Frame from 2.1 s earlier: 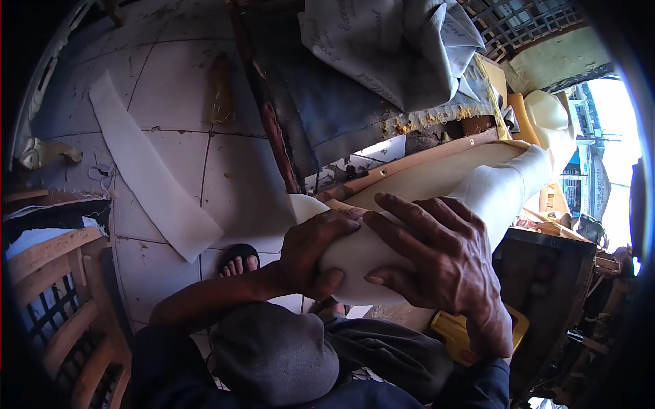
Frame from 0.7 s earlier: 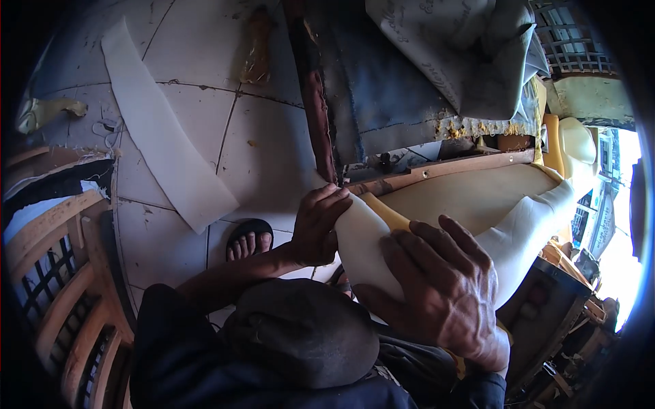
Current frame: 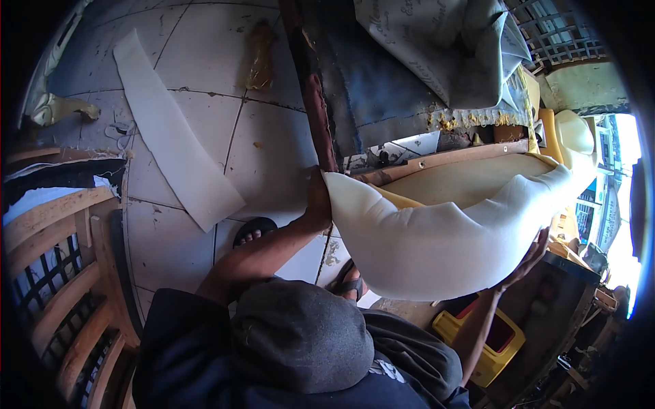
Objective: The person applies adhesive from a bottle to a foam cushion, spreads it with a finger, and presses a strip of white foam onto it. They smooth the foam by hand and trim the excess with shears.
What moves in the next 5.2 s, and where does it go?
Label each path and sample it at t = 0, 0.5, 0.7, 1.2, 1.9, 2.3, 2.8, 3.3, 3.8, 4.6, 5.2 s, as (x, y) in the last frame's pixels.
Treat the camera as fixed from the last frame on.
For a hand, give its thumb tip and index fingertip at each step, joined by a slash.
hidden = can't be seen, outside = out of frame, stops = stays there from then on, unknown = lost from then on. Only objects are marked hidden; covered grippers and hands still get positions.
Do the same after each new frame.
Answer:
orange-handled shears: hidden hidden hidden (605, 197) (342, 117) (328, 118) (331, 144) (353, 62) (359, 63) stops
white foam strip: (461, 245) (454, 235) (463, 235) (460, 247) (450, 263) (456, 257) (447, 252) (445, 258) (436, 269) (430, 268) (449, 257)
left hand: (320, 163)/(346, 168) (326, 179)/(330, 172) (335, 179)/(334, 164) (331, 182)/(320, 161) (322, 181)/(317, 166) (324, 181)/(318, 166) (325, 181)/(319, 168) (336, 192)/(317, 165) (344, 188)/(314, 161) (315, 179)/(317, 165) (324, 163)/(336, 166)
right hand: (504, 231)/(502, 216) (403, 251)/(411, 253) (414, 263)/(420, 264) (600, 214)/(610, 170) (352, 101)/(326, 99) (327, 99)/(311, 100) (339, 131)/(322, 130) (379, 63)/(357, 50) (340, 182)/(336, 136) (335, 247)/(343, 195) (334, 237)/(348, 192)

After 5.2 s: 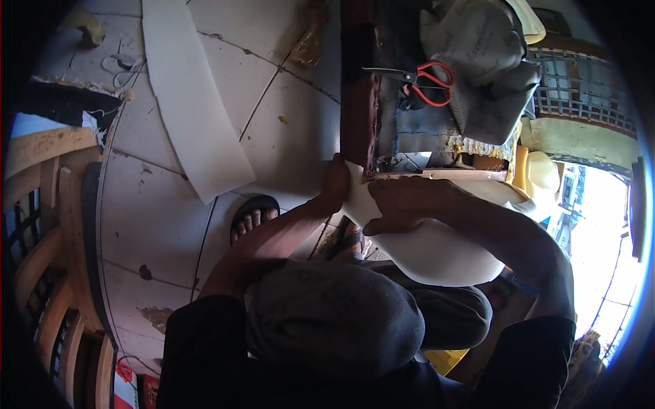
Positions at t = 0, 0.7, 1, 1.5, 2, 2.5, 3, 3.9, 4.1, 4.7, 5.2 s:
white foam strip: (450, 256) (448, 261) (457, 257) (450, 242) (433, 242) (443, 240) (444, 248) (487, 247) (487, 245) (476, 247) (520, 234)
left hand: (340, 153)/(346, 159) (402, 224)/(412, 195) (414, 246)/(431, 206) (430, 252)/(437, 214) (418, 240)/(425, 204) (426, 243)/(437, 209) (399, 191)/(405, 181) (502, 219)/(487, 212) (497, 219)/(477, 212) (477, 217)/(466, 214) (480, 274)/(488, 217)
right hand: (370, 228)/(379, 188) (439, 207)/(441, 190) (442, 205)/(438, 186) (445, 252)/(461, 203) (430, 259)/(452, 195) (433, 264)/(472, 189) (474, 263)/(493, 215) (525, 206)/(505, 209) (529, 213)/(511, 204) (503, 251)/(508, 223) (494, 254)/(498, 235)

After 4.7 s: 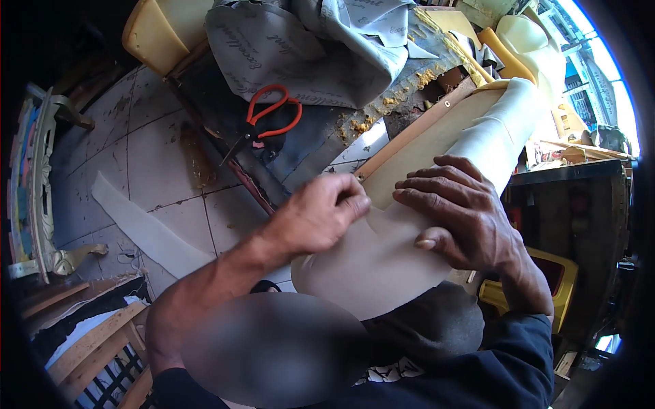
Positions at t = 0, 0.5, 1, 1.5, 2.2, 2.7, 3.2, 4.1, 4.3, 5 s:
orange-handled shears: (254, 131) (254, 131) (254, 131) (254, 131) (254, 131) (254, 131) (254, 131) (254, 131) (254, 131) (296, 117)
white foam strip: (404, 245) (466, 179) (452, 211) (496, 158) (478, 169) (484, 166) (470, 159) (472, 172) stops
left hand: (374, 214)/(364, 217) (367, 305)/(352, 223) (363, 301)/(356, 225) (487, 228)/(503, 165) (518, 156)/(484, 126) (471, 243)/(470, 168) (398, 269)/(426, 237) (329, 212)/(341, 208) (338, 208)/(356, 206) (298, 127)/(281, 114)
right hand: (409, 250)/(402, 198) (373, 273)/(384, 234) (506, 124)/(488, 113) (518, 173)/(512, 163) (522, 113)/(517, 91) (507, 110)/(497, 91) (522, 154)/(520, 113) (421, 304)/(425, 293) (416, 326)/(422, 317) (371, 316)/(371, 302)

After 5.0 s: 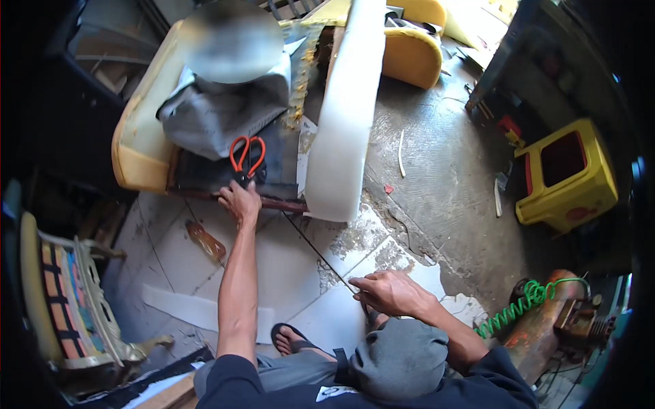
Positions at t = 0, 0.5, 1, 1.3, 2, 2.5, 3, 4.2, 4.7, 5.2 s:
orange-handled shears: (245, 176) (247, 261) (361, 282) (393, 263) (377, 237) (368, 231) (360, 221) (371, 220) (382, 181) (376, 135)
left hand: (248, 182)/(232, 180) (218, 256)/(217, 247) (317, 266)/(312, 257) (328, 184)/(318, 151) (341, 202)/(332, 164) (327, 179)/(309, 148) (321, 177)/(309, 149) (323, 176)/(310, 149) (334, 79)/(327, 65) unknown
right hand: (358, 293)/(356, 281) (352, 271)/(343, 249) (352, 289)/(356, 252) (367, 263)/(378, 235) (346, 251)/(370, 229) (339, 251)/(367, 219) (330, 238)/(358, 207) (329, 230)/(360, 215) (343, 195)/(369, 195) (337, 168)/(363, 189)

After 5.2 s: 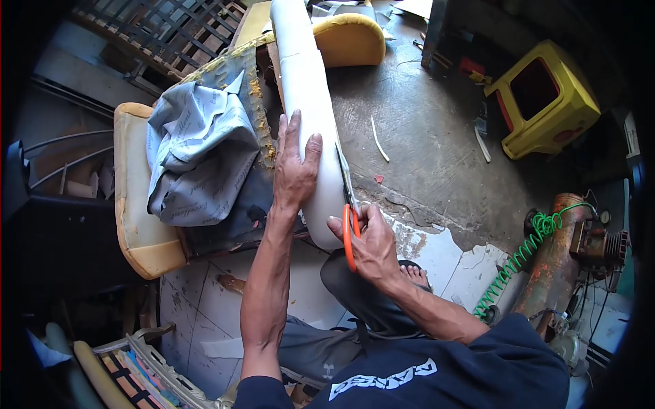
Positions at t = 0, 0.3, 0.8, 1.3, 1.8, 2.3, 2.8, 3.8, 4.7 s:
orange-handled shears: (349, 200) (350, 189) (345, 177) (344, 156) (338, 141) (338, 125) (337, 111) (330, 82) (449, 182)
right hand: (328, 222)/(356, 220) (328, 207)/(359, 212) (324, 191)/(354, 199) (316, 169)/(353, 177) (314, 155)/(350, 165) (316, 138)/(348, 157) (313, 120)/(344, 141) (308, 88)/(337, 111) (435, 181)/(446, 185)

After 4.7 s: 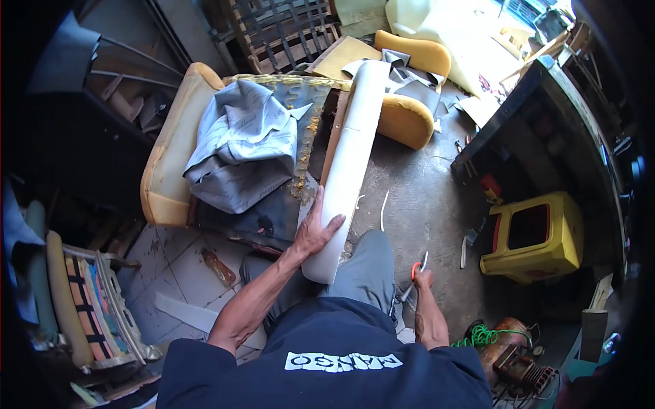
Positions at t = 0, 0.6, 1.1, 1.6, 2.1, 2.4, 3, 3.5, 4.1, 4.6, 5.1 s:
orange-handled shears: (421, 270) (426, 300) stops
left hand: (344, 214)/(319, 185) (326, 251)/(308, 226) (321, 251)/(307, 228) (316, 254)/(305, 233) (314, 255)/(311, 235) (315, 256)/(308, 234) (312, 258)/(330, 258) (322, 259)/(337, 257) (297, 262)/(293, 247) (344, 234)/(333, 211) (345, 234)/(333, 211)
right hand: (410, 264)/(418, 271) (340, 196)/(364, 180) (322, 189)/(341, 166) (348, 82)/(362, 66) (325, 126)/(338, 113) (298, 229)/(313, 201) (362, 321)/(371, 305) (367, 317)/(355, 303) (531, 202)/(536, 191) (605, 148)/(620, 164) (599, 157)/(607, 168)

